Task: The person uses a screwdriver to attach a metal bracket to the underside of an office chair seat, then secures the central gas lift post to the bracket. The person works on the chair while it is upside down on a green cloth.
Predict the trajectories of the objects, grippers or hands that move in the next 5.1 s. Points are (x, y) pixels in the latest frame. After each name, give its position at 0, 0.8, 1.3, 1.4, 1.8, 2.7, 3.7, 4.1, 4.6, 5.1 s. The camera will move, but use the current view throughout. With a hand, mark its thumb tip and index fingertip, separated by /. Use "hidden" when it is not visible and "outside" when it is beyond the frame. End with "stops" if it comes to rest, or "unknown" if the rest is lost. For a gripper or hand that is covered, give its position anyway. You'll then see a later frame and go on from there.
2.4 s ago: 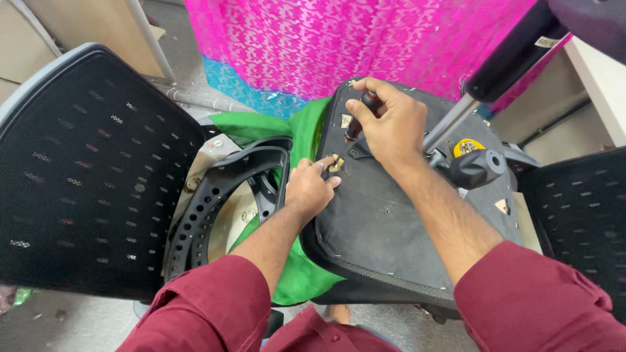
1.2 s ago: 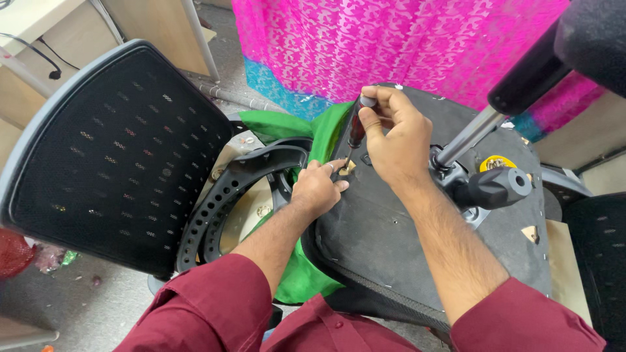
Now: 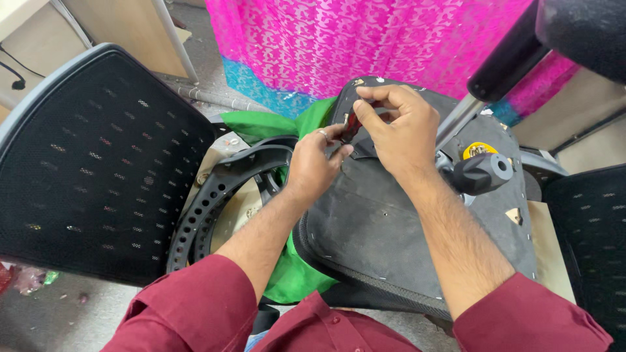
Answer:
left hand: (351, 149)/(344, 125) (368, 135)/(352, 111) (362, 131)/(350, 112) (363, 133)/(351, 106) (362, 138)/(347, 113) (358, 124)/(344, 109) (355, 132)/(346, 104) (354, 128)/(346, 100) (364, 134)/(349, 110) (361, 130)/(344, 108)
right hand: (361, 103)/(363, 90) (360, 100)/(368, 88) (360, 104)/(370, 87) (358, 104)/(366, 86) (352, 107)/(359, 86) (346, 111)/(352, 87) (357, 106)/(359, 89) (358, 105)/(360, 93) (355, 106)/(370, 101) (351, 103)/(362, 97)

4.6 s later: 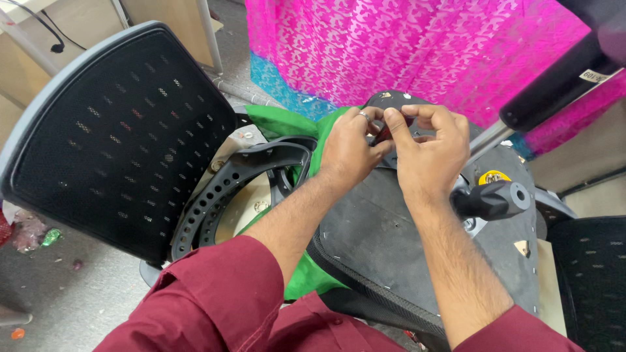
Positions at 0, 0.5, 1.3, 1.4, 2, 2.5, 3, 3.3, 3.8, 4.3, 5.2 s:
left hand: (394, 145)/(382, 120) (392, 141)/(377, 117) (393, 135)/(383, 116) (394, 139)/(385, 117) (390, 136)/(384, 115) (392, 146)/(388, 123) (389, 145)/(376, 127) (387, 144)/(364, 136) (389, 154)/(367, 140) (390, 152)/(369, 133) (394, 156)/(377, 139)
right hand: (393, 116)/(408, 114) (389, 113)/(401, 109) (383, 119)/(395, 100) (390, 117)/(398, 100) (386, 123)/(387, 99) (397, 121)/(406, 100) (389, 121)/(389, 106) (380, 118)/(392, 98) (383, 117)/(392, 99) (388, 115)/(391, 99) (391, 118)/(400, 104)

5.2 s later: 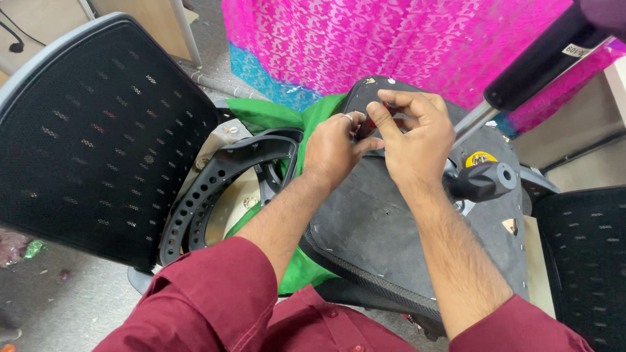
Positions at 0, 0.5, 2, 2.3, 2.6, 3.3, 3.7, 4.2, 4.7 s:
left hand: (380, 146)/(362, 129) (375, 149)/(359, 124) (371, 140)/(363, 118) (372, 141)/(354, 125) (337, 152)/(348, 125) (347, 159)/(337, 154) (347, 158)/(341, 155) stops
right hand: (375, 107)/(384, 92) (376, 107)/(383, 90) (379, 109)/(391, 81) (371, 114)/(378, 89) (390, 108)/(393, 79) (386, 102)/(393, 76) (379, 97)/(382, 77) (379, 95)/(383, 70) (383, 94)/(386, 73)

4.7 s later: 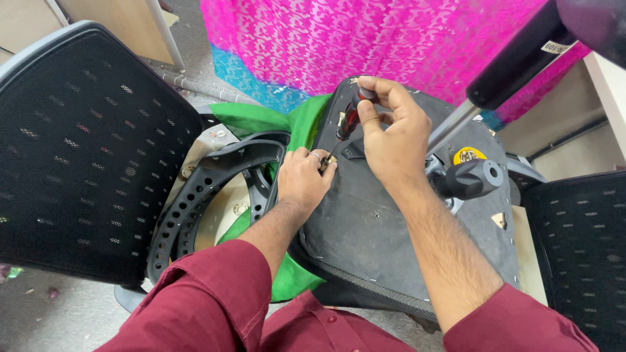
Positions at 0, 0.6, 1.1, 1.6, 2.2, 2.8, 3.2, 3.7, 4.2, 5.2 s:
right hand: (360, 99)/(361, 77) (345, 106)/(357, 86) (355, 98)/(366, 84) (361, 99)/(364, 83) (353, 97)/(365, 76) (365, 96)/(369, 74) (363, 98)/(368, 77) (353, 102)/(367, 82) (358, 98)/(366, 77) (369, 99)/(375, 80)

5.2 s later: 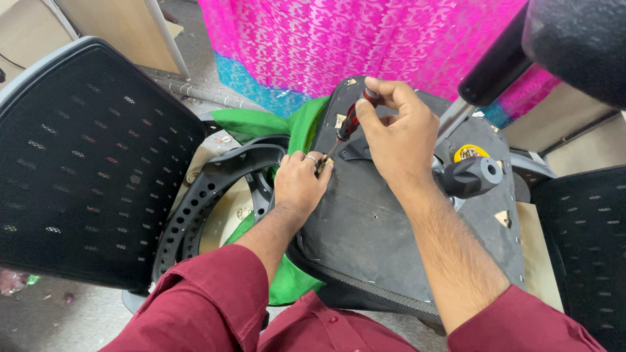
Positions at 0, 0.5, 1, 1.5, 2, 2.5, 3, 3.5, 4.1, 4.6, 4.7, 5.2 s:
red and black screwdriver: (349, 124) (347, 126) (347, 127) (345, 129) (342, 129) (369, 135) (379, 150) (411, 176) (424, 190) (548, 165) (531, 163) (478, 164)
left hand: (329, 165)/(320, 159) (330, 165)/(321, 159) (331, 164)/(321, 160) (332, 165)/(321, 161) (333, 165)/(322, 160) (330, 160)/(319, 160) (322, 162)/(321, 156) (323, 173)/(334, 163) (393, 195)/(401, 186) (374, 202)/(369, 199) stops
right hand: (363, 101)/(369, 83) (351, 105)/(365, 80) (350, 105)/(363, 87) (347, 108)/(358, 88) (344, 113)/(354, 91) (377, 114)/(392, 88) (367, 159)/(390, 120) (389, 174)/(397, 166) (408, 193)/(406, 184) (530, 156)/(526, 158) (518, 159)/(515, 159) (469, 164)/(474, 163)

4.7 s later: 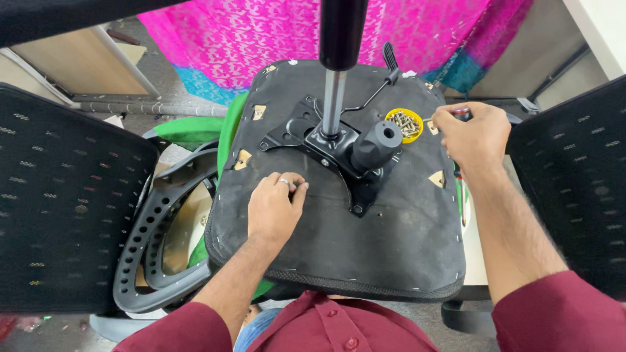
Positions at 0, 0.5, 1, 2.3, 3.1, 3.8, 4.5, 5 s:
red and black screwdriver: (454, 115) (422, 127) (423, 126) (283, 177) (259, 70) (265, 59) (257, 55) (261, 52)
small metal screw: hidden hidden hidden (274, 207) (234, 117) (250, 104) stops
left hand: (304, 186)/(299, 184) (305, 187)/(301, 186) (306, 187)/(302, 186) (288, 213)/(290, 207) (260, 197)/(246, 167) (263, 196)/(257, 187) stops
right hand: (439, 114)/(439, 115) (413, 129)/(420, 127) (413, 126)/(421, 125) (300, 112)/(297, 126) (256, 69)/(268, 16) (260, 60)/(263, 16) (249, 55)/(255, 20) (255, 44)/(263, 13)

